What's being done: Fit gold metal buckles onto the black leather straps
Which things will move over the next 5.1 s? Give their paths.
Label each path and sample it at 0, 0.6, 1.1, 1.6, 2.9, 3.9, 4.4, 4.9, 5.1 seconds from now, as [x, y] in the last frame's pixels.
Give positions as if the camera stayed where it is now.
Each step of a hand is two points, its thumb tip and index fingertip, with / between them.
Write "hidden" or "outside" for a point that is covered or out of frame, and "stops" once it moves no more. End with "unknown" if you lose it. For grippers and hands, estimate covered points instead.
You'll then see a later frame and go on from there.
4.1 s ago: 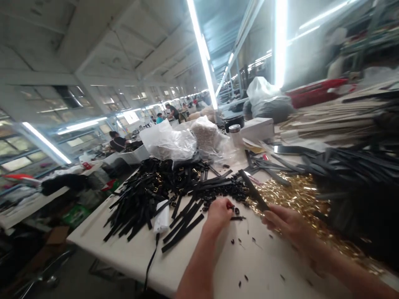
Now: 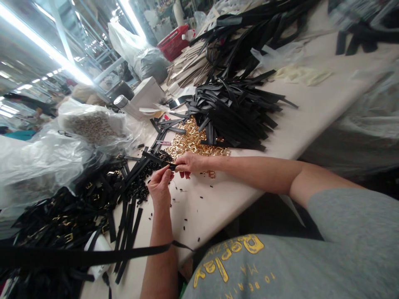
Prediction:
black leather strap: [167, 164] [169, 166] [177, 169] [173, 166] [163, 168] [166, 166] [24, 238] hidden hidden
right hand: [175, 171]/[178, 175] [173, 171]/[176, 174] [180, 173]/[181, 173] [174, 171]/[178, 174] [173, 171]/[176, 173] [171, 165]/[169, 162] [180, 144]/[176, 142] unknown

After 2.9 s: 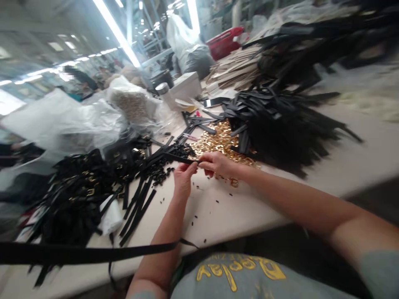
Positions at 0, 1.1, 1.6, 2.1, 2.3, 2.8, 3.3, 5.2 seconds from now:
black leather strap: [189, 161] [192, 160] [77, 181] hidden hidden hidden hidden hidden
black leather strap: hidden hidden hidden hidden hidden [244, 117] [186, 170] [213, 149]
left hand: [197, 164]/[194, 164] [194, 163]/[196, 162] [136, 161]/[143, 175] [200, 171]/[194, 161] [197, 170]/[193, 161] [205, 171]/[201, 163] [178, 158]/[188, 157] [210, 176]/[204, 170]
right hand: [198, 166]/[199, 169] [198, 160]/[195, 157] [211, 143]/[206, 140] unknown

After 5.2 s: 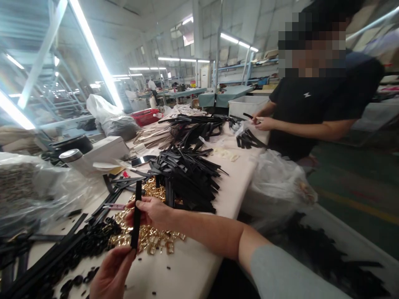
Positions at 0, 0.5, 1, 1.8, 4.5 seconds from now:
black leather strap: [137, 216] [123, 244] [122, 245] [123, 241] [118, 250]
right hand: [132, 198]/[127, 208] [127, 247]/[140, 240] [121, 252]/[125, 239] [124, 244]/[127, 237] [121, 257]/[122, 245]

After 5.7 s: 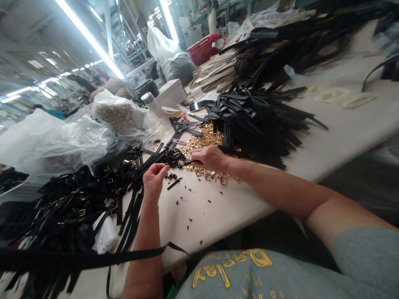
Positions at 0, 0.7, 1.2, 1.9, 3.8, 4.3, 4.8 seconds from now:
left hand: [168, 167]/[166, 168] [182, 167]/[179, 164] [183, 167]/[179, 163] [186, 166]/[186, 165] unknown

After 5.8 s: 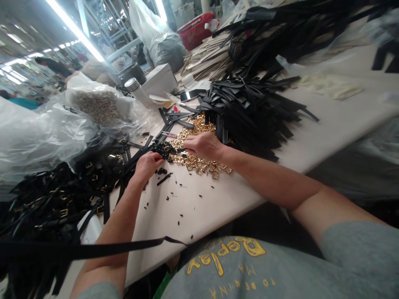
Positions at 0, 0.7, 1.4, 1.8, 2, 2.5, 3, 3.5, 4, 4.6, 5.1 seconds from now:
black leather strap: [182, 150] [185, 146] [184, 148] [185, 148] [182, 148] [181, 158] [180, 160] [181, 160] [181, 161] [180, 156] [180, 161]
gold metal buckle: hidden hidden [176, 167] [177, 167] [174, 162] [173, 159] [172, 159] [173, 162] [173, 162] [172, 157] [175, 161]
left hand: [163, 161]/[163, 161] [191, 185]/[195, 176] [178, 169]/[177, 167] [176, 167]/[179, 167] [175, 164]/[175, 162] [173, 161]/[169, 157] [170, 157]/[167, 158] [171, 158]/[175, 156] [171, 160]/[173, 156] [172, 160]/[169, 155] [177, 161]/[172, 160]
right hand: [186, 148]/[188, 149] [187, 146]/[187, 144] [187, 146]/[189, 145] [187, 147]/[189, 146] [186, 146]/[188, 146] [182, 156]/[186, 155] [179, 160]/[181, 159] [179, 161]/[180, 159] [179, 162]/[178, 160] [183, 161]/[179, 160] [179, 165]/[181, 166]

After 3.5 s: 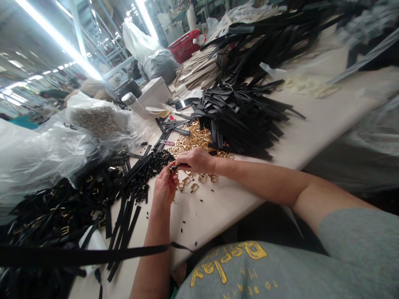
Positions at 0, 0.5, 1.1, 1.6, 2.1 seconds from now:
right hand: [177, 168]/[178, 166] [177, 169]/[176, 167] [180, 167]/[177, 167] [177, 172]/[179, 172] [177, 172]/[184, 173]

